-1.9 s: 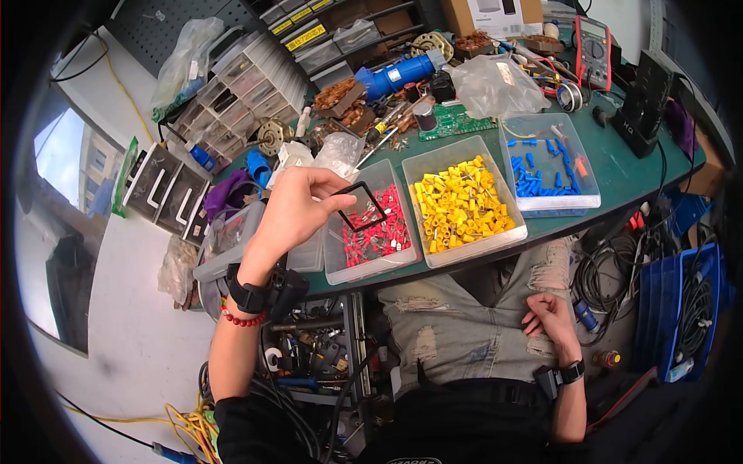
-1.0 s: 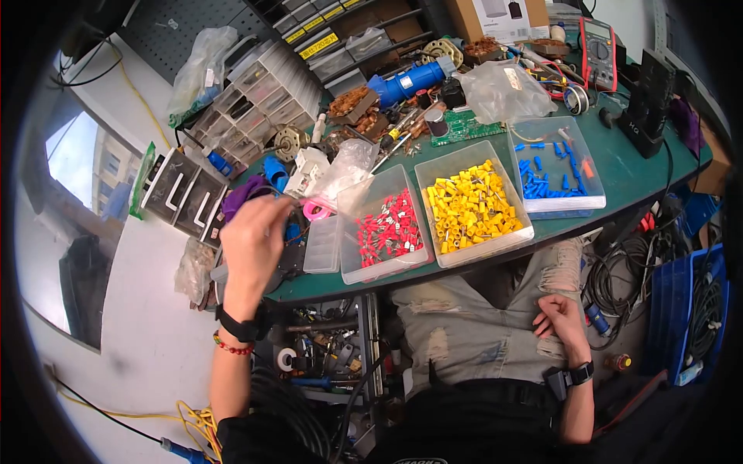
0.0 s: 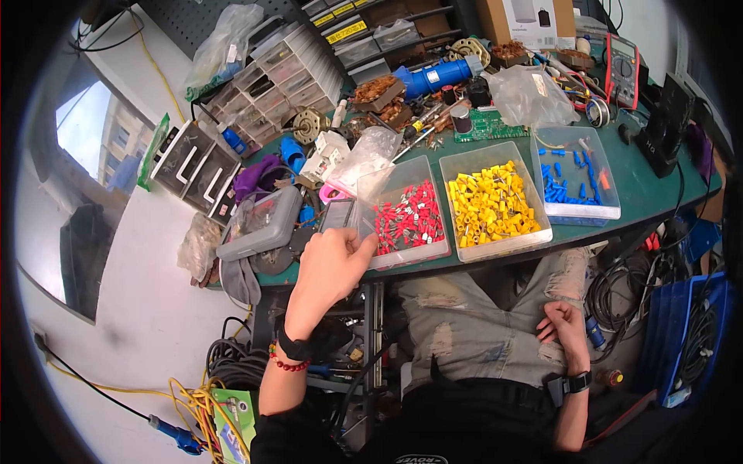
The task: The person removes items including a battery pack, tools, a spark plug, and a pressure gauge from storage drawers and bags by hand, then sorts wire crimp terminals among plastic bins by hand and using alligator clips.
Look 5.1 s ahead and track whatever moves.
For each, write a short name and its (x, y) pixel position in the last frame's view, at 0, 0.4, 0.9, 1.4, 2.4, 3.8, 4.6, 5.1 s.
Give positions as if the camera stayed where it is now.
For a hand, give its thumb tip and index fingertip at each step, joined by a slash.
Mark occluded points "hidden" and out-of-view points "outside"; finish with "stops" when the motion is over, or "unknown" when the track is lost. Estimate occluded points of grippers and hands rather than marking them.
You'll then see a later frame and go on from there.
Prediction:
clear bin of red crimp terminals: (404, 216) (400, 217) (395, 247) (404, 244) (408, 237) (421, 234) (360, 216) (355, 212)
clear bin of yellow crimp terminals: (493, 203) (493, 203) (493, 203) (490, 203) (498, 216) (521, 201) (475, 201) (484, 200)
left hand: (370, 237)/(352, 260) (359, 237)/(358, 253) (353, 261)/(348, 274) (367, 256)/(359, 277) (369, 253)/(361, 278) (372, 253)/(396, 261) (302, 239)/(330, 241) (293, 240)/(335, 245)
right hand: (550, 305)/(545, 311) (553, 294)/(533, 283) (543, 214)/(511, 264) (535, 218)/(515, 267) (554, 251)/(542, 289) (584, 235)/(579, 280) (523, 241)/(512, 281) (523, 221)/(511, 275)

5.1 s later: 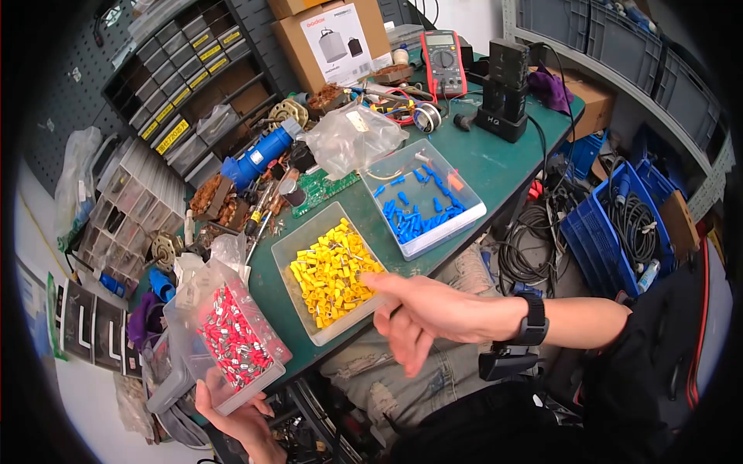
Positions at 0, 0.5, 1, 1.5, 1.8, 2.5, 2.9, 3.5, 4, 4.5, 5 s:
clear bin of red crimp terminals: (229, 336) (245, 336) (244, 340) (240, 341) (239, 339) (251, 339) (257, 342) (267, 337) (260, 340) (258, 342) (255, 345)
clear bin of blue crimp terminals: (421, 198) (425, 191) (441, 229) (442, 262) (461, 224) (419, 225) stops
left hand: (193, 384)/(231, 371) (203, 386)/(247, 367) (202, 392)/(248, 373) (204, 397)/(242, 371) (202, 398)/(239, 364) (209, 394)/(256, 368) (211, 398)/(259, 370) (218, 393)/(269, 365) (213, 395)/(262, 364) (210, 394)/(260, 362) (210, 394)/(260, 371)
right hand: (379, 277)/(395, 331) (456, 203)/(464, 243) (497, 261)/(495, 299) (517, 293)/(522, 338) (515, 249)/(513, 295) (453, 247)/(456, 299) (447, 318)/(457, 338) (449, 334)/(459, 336) (444, 341)/(452, 341) (439, 357)/(446, 353) (427, 339)/(425, 317)

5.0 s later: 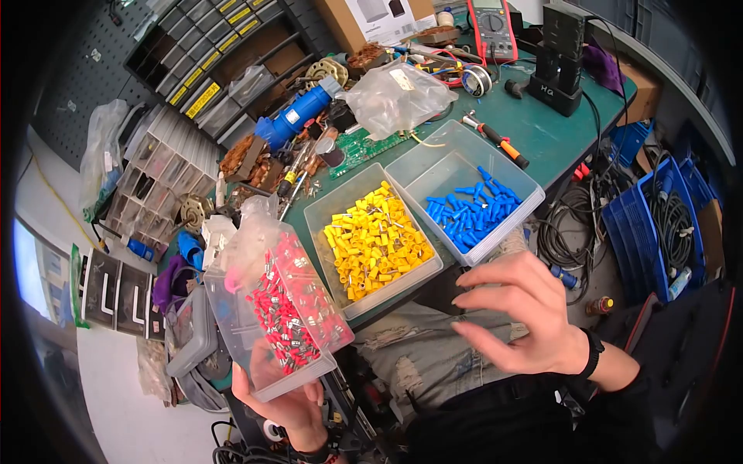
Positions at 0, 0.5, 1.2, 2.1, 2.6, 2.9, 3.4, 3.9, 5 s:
clear bin of red crimp terminals: (279, 316) (272, 317) (269, 312) (283, 318) (292, 313) (288, 310) (264, 308) (294, 301) (317, 306)
clear bin of yellow crimp terminals: (373, 240) (373, 240) (378, 240) (488, 197) (565, 126) (507, 167) (436, 195) (447, 187) (459, 190)
clear bin of blue crimp terminals: (464, 194) (464, 194) (464, 194) (464, 194) (464, 194) (429, 211) (351, 247) (385, 242) (385, 242)
left hand: (226, 366)/(282, 344) (222, 375)/(280, 344) (218, 381)/(270, 335) (228, 374)/(285, 333) (238, 367)/(293, 334) (235, 365)/(290, 331) (224, 354)/(270, 327) (246, 340)/(294, 336) (285, 337)/(260, 323)
right hand: (467, 325)/(469, 302) (425, 319)/(403, 284) (401, 309)/(395, 295) (541, 279)/(533, 258) (592, 187)/(596, 161) (544, 221)/(547, 199) (464, 251)/(465, 231) (475, 244)/(478, 224) (481, 329)/(502, 327)

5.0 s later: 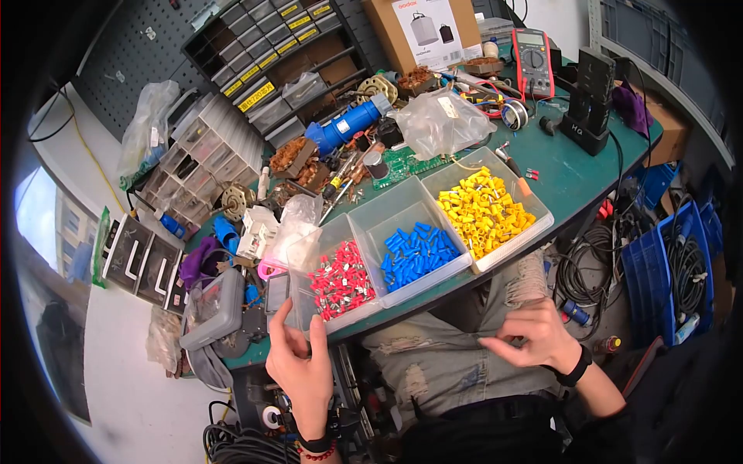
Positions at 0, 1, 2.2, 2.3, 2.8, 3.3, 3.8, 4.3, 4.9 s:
handful of yellow crimp terminals: hidden (496, 191) (474, 169) (473, 170) (481, 202) (475, 180) hidden hidden hidden
left hand: (315, 323)/(293, 307) (503, 228)/(490, 186) (483, 185)/(482, 174) (479, 187)/(480, 175) (478, 214)/(496, 192) (453, 200)/(462, 188) (436, 211)/(449, 193) (445, 228)/(446, 197) (432, 229)/(446, 195)
right hand: (492, 340)/(511, 341) (510, 321)/(520, 322) (505, 326)/(518, 318) (505, 326)/(518, 318) (514, 331)/(525, 317) (538, 240)/(546, 213) (494, 227)/(466, 201) (481, 217)/(460, 197) (473, 214)/(457, 175)

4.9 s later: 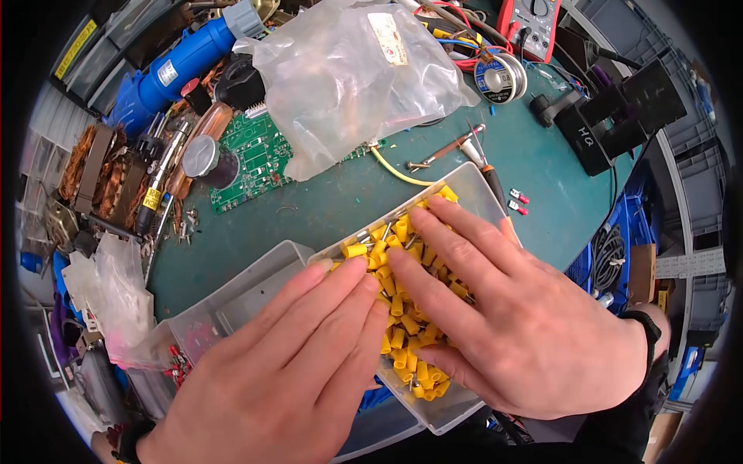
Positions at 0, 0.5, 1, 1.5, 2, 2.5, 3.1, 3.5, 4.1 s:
left hand: (352, 377)/(381, 314) (357, 365)/(367, 312) (360, 375)/(374, 316) (350, 345)/(372, 300) (406, 400)/(393, 306) (416, 403)/(404, 313) (402, 410)/(374, 310) unknown
right hand: (435, 340)/(412, 259) (453, 390)/(430, 320) (488, 380)/(466, 345) (465, 390)/(421, 367) (474, 342)/(436, 319) (478, 369)/(438, 342) (508, 357)/(471, 360) (670, 337)/(670, 330) (548, 354)/(531, 334)

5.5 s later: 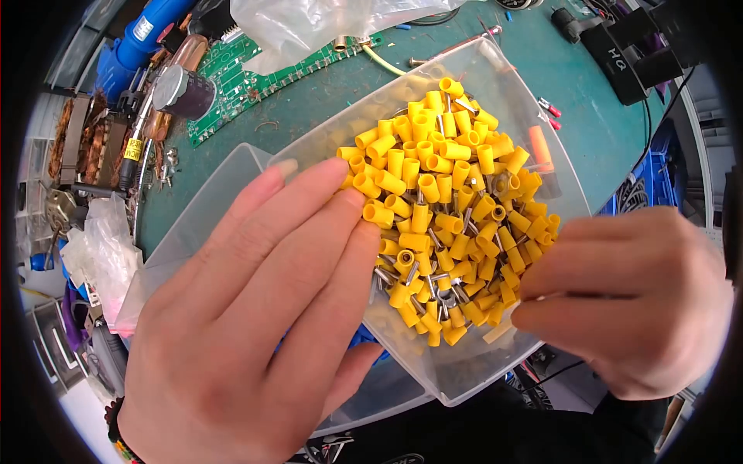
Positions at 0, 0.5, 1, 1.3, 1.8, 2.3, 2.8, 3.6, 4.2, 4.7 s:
left hand: (355, 342)/(372, 235) (341, 340)/(370, 236) (323, 327)/(346, 224) (349, 352)/(377, 247) (348, 350)/(392, 246) (348, 350)/(387, 248) (346, 349)/(384, 249) (244, 393)/(274, 369) (282, 408)/(327, 382) (292, 376)/(323, 350)
right hand: (570, 346)/(530, 320) (510, 318)/(479, 277) (543, 321)/(511, 288) (575, 293)/(546, 265) (568, 259)/(540, 247) (596, 277)/(584, 274) (581, 243)/(528, 221) (530, 295)/(524, 291) (522, 279)/(506, 290) (523, 289)/(509, 290)

